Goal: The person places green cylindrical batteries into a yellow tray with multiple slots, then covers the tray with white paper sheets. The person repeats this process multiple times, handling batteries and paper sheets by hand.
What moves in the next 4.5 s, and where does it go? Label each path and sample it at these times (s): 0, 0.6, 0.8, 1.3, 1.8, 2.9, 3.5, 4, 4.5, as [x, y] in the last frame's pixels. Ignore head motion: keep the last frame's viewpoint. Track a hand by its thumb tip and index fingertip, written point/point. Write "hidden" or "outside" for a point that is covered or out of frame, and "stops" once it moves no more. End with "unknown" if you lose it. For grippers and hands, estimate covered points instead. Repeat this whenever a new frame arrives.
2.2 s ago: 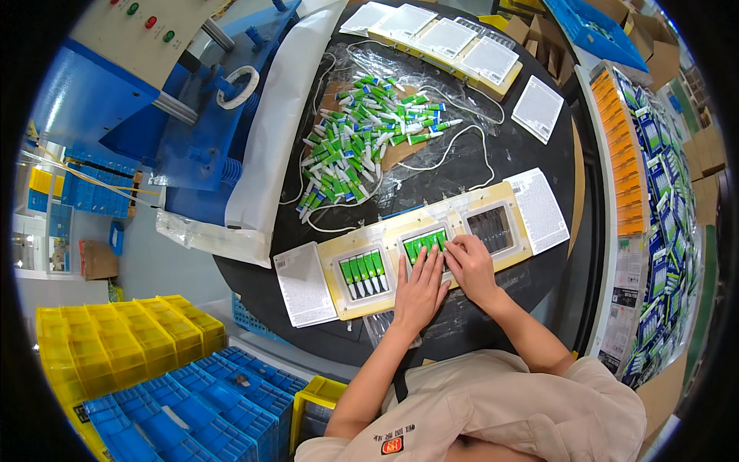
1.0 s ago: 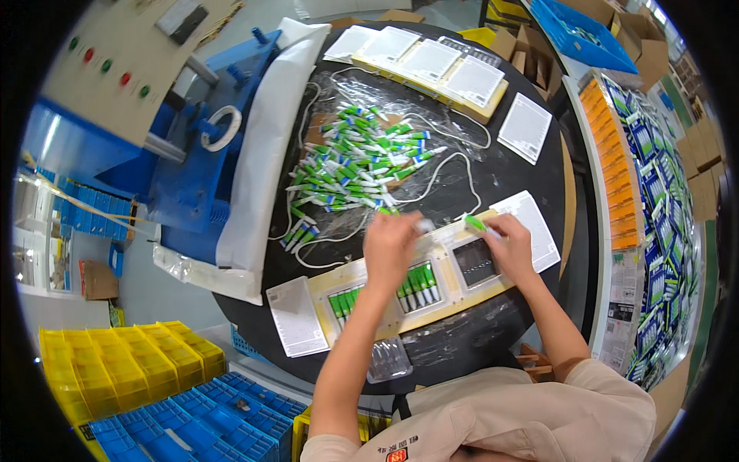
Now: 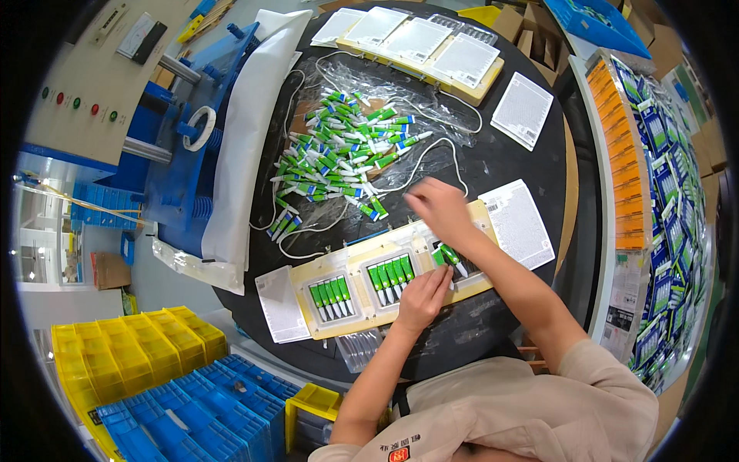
green and white tube: [366, 209] [465, 242] [460, 251] [459, 249] hidden hidden hidden [456, 251] [461, 256]
left hand: [442, 283]/[449, 268] [448, 276]/[443, 269] [449, 275]/[443, 269] [455, 284]/[444, 261] [445, 269]/[430, 256] [437, 266]/[418, 252] [443, 268]/[426, 240] [428, 274]/[424, 249] [440, 273]/[444, 253]
right hand: [407, 206]/[414, 199] [479, 263]/[466, 250] [474, 270]/[462, 257] [468, 264]/[459, 254] [453, 262]/[448, 248] [456, 257]/[446, 247] [454, 257]/[446, 247] [454, 257]/[446, 248] [462, 247]/[456, 240]

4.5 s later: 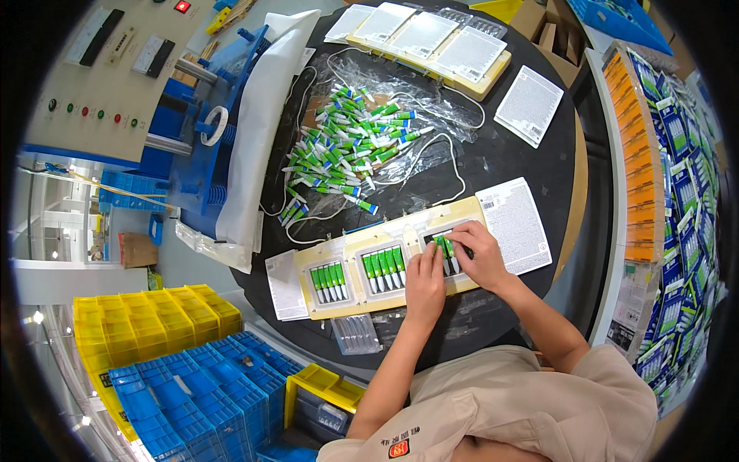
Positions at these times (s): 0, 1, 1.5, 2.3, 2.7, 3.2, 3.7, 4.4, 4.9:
green and white tube: [361, 203] [356, 201] [483, 215] [472, 245] [470, 240] [463, 240] [466, 249] stops
white printed backing card: [515, 225] [515, 225] [515, 225] [515, 225] [515, 225] [515, 225] [519, 210] [403, 270] [395, 268]
white printed backing card: [286, 285] [286, 285] [286, 285] [286, 285] [286, 285] [286, 285] [286, 290] [290, 274] [313, 295]
left hand: [435, 267]/[438, 247] [390, 251]/[387, 238] [348, 193]/[348, 183] [463, 266]/[468, 250] [467, 270]/[463, 252] [469, 273]/[460, 250] [320, 317]/[298, 307] [297, 304]/[295, 290] [318, 324]/[315, 314]
right hand: [457, 243]/[449, 235] [366, 212]/[375, 201] [485, 222]/[482, 209] [486, 266]/[477, 251] [480, 267]/[472, 254] [478, 259]/[471, 245] [539, 247]/[527, 226] [437, 295]/[418, 281] [410, 300]/[395, 282]

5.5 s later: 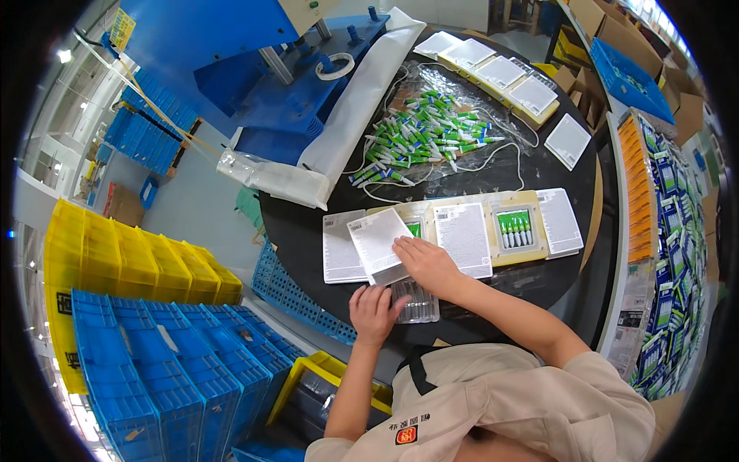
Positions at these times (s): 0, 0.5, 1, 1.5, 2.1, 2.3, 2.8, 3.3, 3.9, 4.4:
white printed backing card: [382, 241] [384, 251] [403, 248] stops
white printed backing card: [559, 221] [519, 223] [512, 234] stops
stack of clear plastic blisters: hidden hidden hidden hidden hidden hidden hidden [336, 414] [324, 399] [329, 390]
left hand: [398, 293]/[389, 284] [392, 285]/[393, 257] [396, 280]/[412, 258] [400, 282]/[407, 257] [432, 260]/[418, 226] [424, 254]/[416, 225] [382, 310]/[384, 305] [383, 357]/[381, 353] [352, 400]/[336, 401] [349, 389]/[319, 392]
right hand: [407, 264]/[397, 244] [535, 254]/[527, 233] [524, 268]/[519, 248] [524, 270]/[513, 240] [472, 276]/[473, 236] [442, 268]/[440, 231] [503, 277]/[501, 232] [564, 207]/[561, 194] [449, 321]/[437, 322] [439, 332]/[428, 332]

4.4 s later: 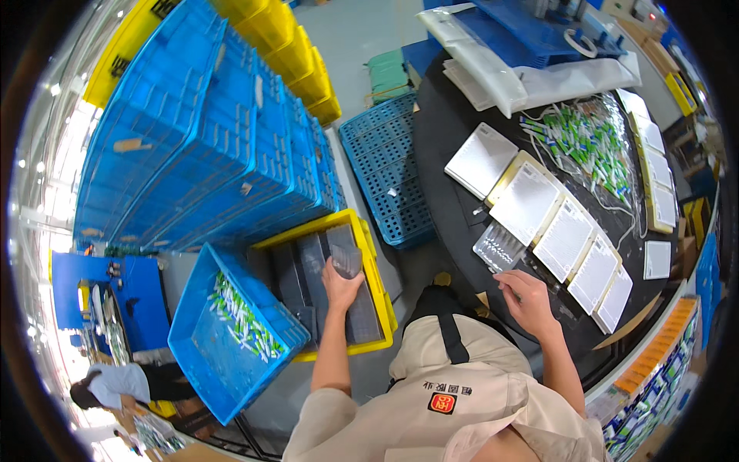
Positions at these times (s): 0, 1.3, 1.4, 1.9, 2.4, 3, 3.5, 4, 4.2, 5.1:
round black turntable: [560, 179] [560, 179] [560, 179] [552, 175] [570, 172] [560, 173] [564, 175] [583, 183] stops
stack of clear plastic blisters: [345, 260] [524, 286] [524, 286] [524, 286] [524, 286] hidden hidden hidden hidden hidden
sealed blister pack with white back: [664, 207] [664, 207] [664, 207] [664, 207] [664, 207] [534, 227] [551, 231] [602, 272] [650, 386] hidden
sealed blister pack with white back: [658, 169] [658, 169] [658, 169] [658, 169] [658, 169] [658, 169] [545, 237] [593, 271] [643, 387] hidden
sealed blister pack with white back: [649, 134] [649, 134] [649, 134] [649, 134] [649, 134] [649, 134] [649, 134] [595, 271] [648, 386] hidden
clear plastic blister: hidden hidden hidden hidden hidden [537, 291] [537, 291] [510, 254] [509, 253] [531, 198]
left hand: [360, 273]/[330, 255] [505, 297]/[517, 274] [504, 302]/[512, 282] [417, 279]/[422, 282] [404, 265]/[418, 274] [401, 182]/[414, 185] [389, 139]/[398, 145] [479, 275]/[485, 266] [477, 273]/[479, 268] [512, 213]/[517, 209]
right hand: [505, 287]/[498, 279] [531, 301]/[521, 320] [556, 316]/[545, 327] [602, 341]/[595, 336] [573, 335]/[569, 332] [553, 272]/[563, 249] [565, 273]/[575, 252] [609, 316]/[614, 306] [638, 410]/[639, 404] [519, 302]/[522, 302]

